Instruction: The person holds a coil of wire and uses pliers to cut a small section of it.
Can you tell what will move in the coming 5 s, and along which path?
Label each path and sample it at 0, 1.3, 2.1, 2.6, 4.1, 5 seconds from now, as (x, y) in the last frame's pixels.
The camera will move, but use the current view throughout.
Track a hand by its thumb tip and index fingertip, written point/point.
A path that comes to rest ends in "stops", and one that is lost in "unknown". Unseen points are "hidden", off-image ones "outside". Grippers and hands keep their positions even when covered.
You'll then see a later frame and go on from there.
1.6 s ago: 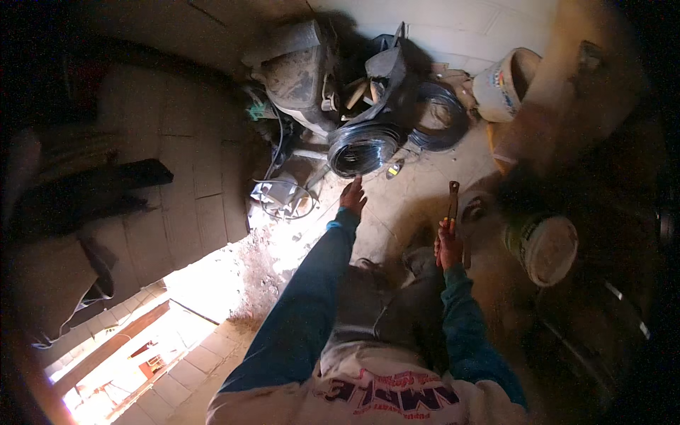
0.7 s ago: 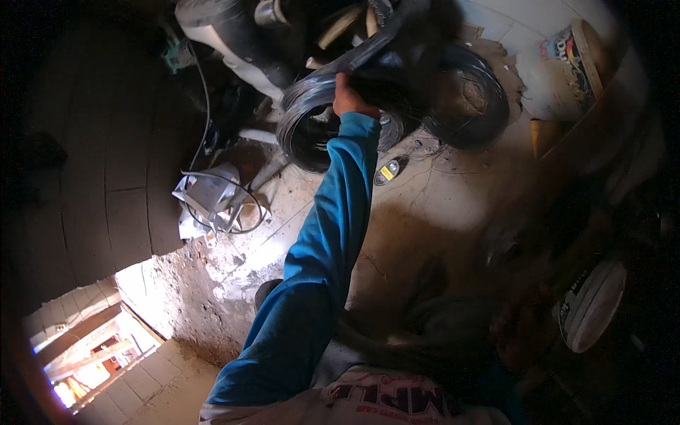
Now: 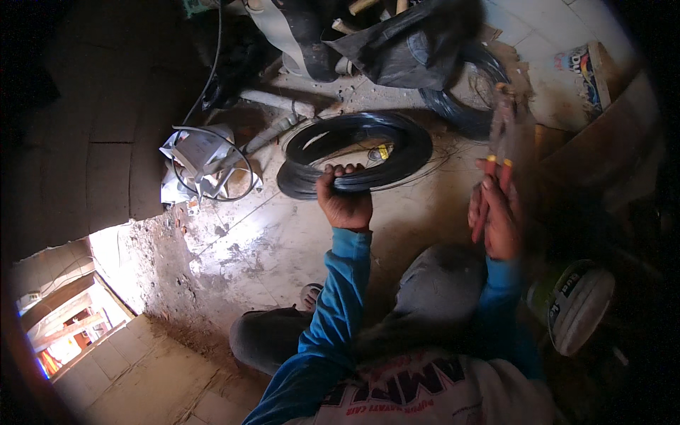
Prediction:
coil of dark wire: (356, 155) (354, 192) stops
red-handled pliers: (497, 159) (467, 209) (471, 191) (459, 183) (456, 188) (454, 187)
left hand: (327, 172)/(331, 174) (337, 233)/(342, 226) stops
right hand: (491, 177)/(479, 164) (463, 212)/(458, 206) (461, 200)/(463, 193) (453, 192)/(455, 188) (450, 191)/(450, 189) (449, 190)/(447, 188)

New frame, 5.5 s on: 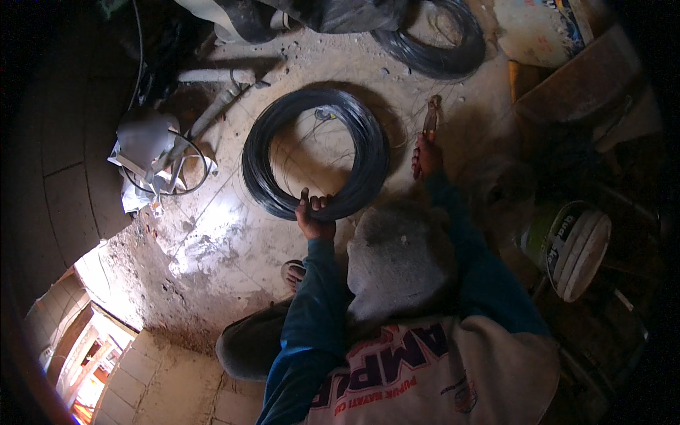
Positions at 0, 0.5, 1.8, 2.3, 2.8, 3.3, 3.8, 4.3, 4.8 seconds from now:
red-handled pliers: (427, 135) (429, 141) (428, 140) (419, 142) (427, 150) (429, 149) (431, 151) (428, 157) (437, 164)
left hand: (302, 202)/(306, 190) (302, 202)/(306, 191) (360, 121)/(320, 102) (403, 85)/(403, 74) (431, 106)/(429, 99) (441, 106)/(437, 89) (443, 101)/(434, 80) (442, 111)/(437, 89) (445, 113)/(437, 96)
right hand: (421, 134)/(418, 141) (422, 142)/(417, 145) (420, 145)/(414, 150) (415, 147)/(413, 148) (422, 156)/(416, 157) (425, 154)/(421, 155) (427, 156)/(420, 158) (422, 163)/(419, 163) (431, 168)/(427, 171)

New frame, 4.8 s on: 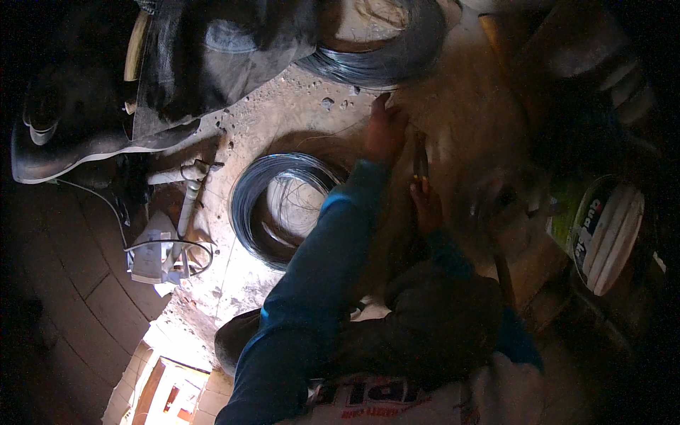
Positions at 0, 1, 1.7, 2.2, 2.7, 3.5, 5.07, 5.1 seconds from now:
red-handled pliers: (421, 173) (425, 180) (427, 175) (429, 172) (425, 169) (424, 159) (439, 156) (439, 157)
left hand: (406, 119)/(392, 98) (391, 171)/(395, 168) (401, 188)/(405, 183) (405, 187)/(407, 182) (401, 186)/(403, 180) (402, 122)/(391, 105) (415, 94)/(395, 81) (425, 94)/(405, 80)
right hand: (412, 184)/(413, 182) (418, 194)/(418, 182) (420, 187)/(417, 175) (421, 182)/(417, 172) (416, 181)/(413, 171) (418, 175)/(419, 177) (418, 172)/(415, 183) (423, 172)/(420, 183)

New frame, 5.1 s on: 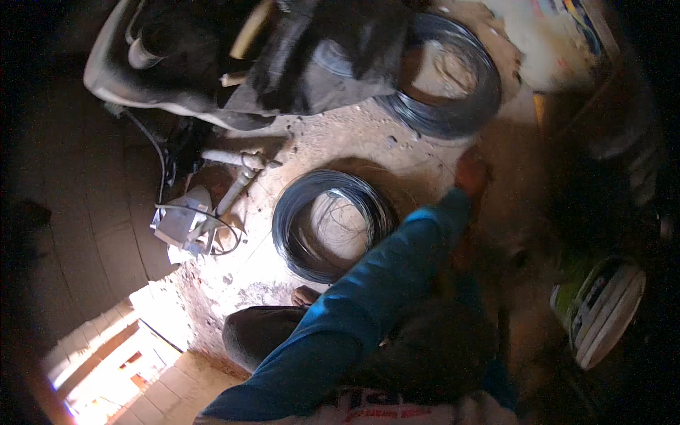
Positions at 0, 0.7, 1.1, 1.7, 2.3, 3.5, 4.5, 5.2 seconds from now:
red-handled pliers: (476, 218) hidden hidden (466, 243) (448, 238) (436, 223) (434, 209) (440, 226)
left hand: (480, 159)/(466, 143) (481, 155)/(470, 141) (451, 155)/(445, 134) (393, 199)/(391, 184) (374, 217)/(367, 198) (411, 188)/(405, 180) (412, 194)/(412, 187) (419, 205)/(408, 187)
right hand: (459, 227)/(453, 237) (469, 221)/(464, 228) (466, 226)/(461, 232) (456, 236)/(450, 239) (442, 241)/(437, 240) (428, 241)/(421, 233) (429, 224)/(428, 220) (434, 249)/(436, 235)

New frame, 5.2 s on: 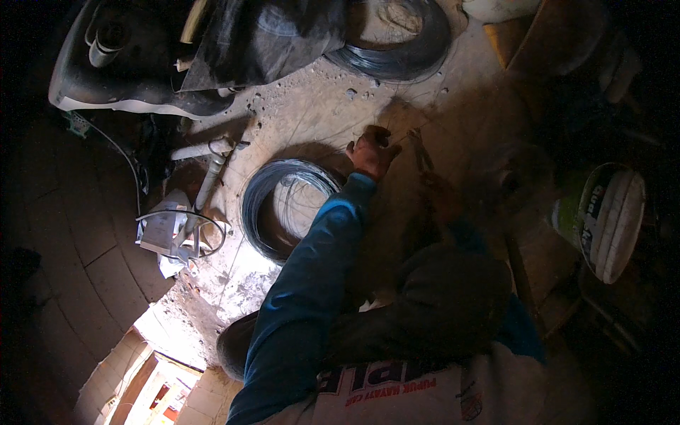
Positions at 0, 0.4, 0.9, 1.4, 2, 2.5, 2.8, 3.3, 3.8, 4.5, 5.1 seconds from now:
red-handled pliers: (425, 167) (425, 167) (440, 168) (427, 166) (426, 169) (428, 170) (430, 167) (420, 154) (416, 154) (415, 156) (427, 156)
left hand: (399, 148)/(384, 134) (400, 152)/(382, 136) (408, 150)/(394, 134) (401, 147)/(385, 134) (399, 155)/(384, 133) (401, 156)/(385, 136) (405, 152)/(390, 138) (391, 139)/(394, 137) (392, 142)/(394, 136) (392, 139)/(394, 138) (403, 121)/(395, 117)
right hand: (424, 191)/(423, 178) (430, 189)/(422, 176) (439, 183)/(438, 167) (431, 186)/(423, 169) (432, 189)/(430, 173) (431, 187)/(427, 170) (433, 184)/(427, 168) (416, 171)/(413, 159) (415, 171)/(414, 162) (413, 171)/(412, 170) (425, 172)/(427, 166)

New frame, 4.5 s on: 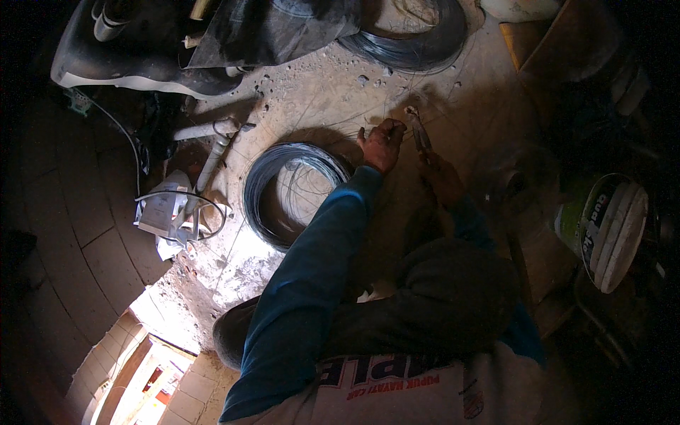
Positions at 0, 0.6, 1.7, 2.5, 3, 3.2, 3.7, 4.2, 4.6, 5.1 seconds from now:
red-handled pliers: (423, 147) (433, 148) (433, 148) (424, 146) (423, 141) (415, 152) (457, 151) (472, 124) (485, 126) (483, 142)
left hand: (400, 129)/(401, 127) (413, 111)/(404, 106) (428, 92)/(417, 79) (415, 87)/(410, 77) (399, 93)/(402, 73) (378, 76)/(373, 68) (385, 132)/(378, 119) (412, 178)/(419, 167) (414, 165)/(414, 140) (442, 144)/(442, 137)
right hand: (420, 162)/(419, 161) (431, 164)/(433, 158) (428, 159)/(428, 165) (419, 161)/(416, 164) (415, 156)/(415, 152) (410, 165)/(415, 156) (448, 155)/(441, 153) (470, 124)/(459, 125) (496, 123)/(486, 112) (480, 132)/(467, 129)

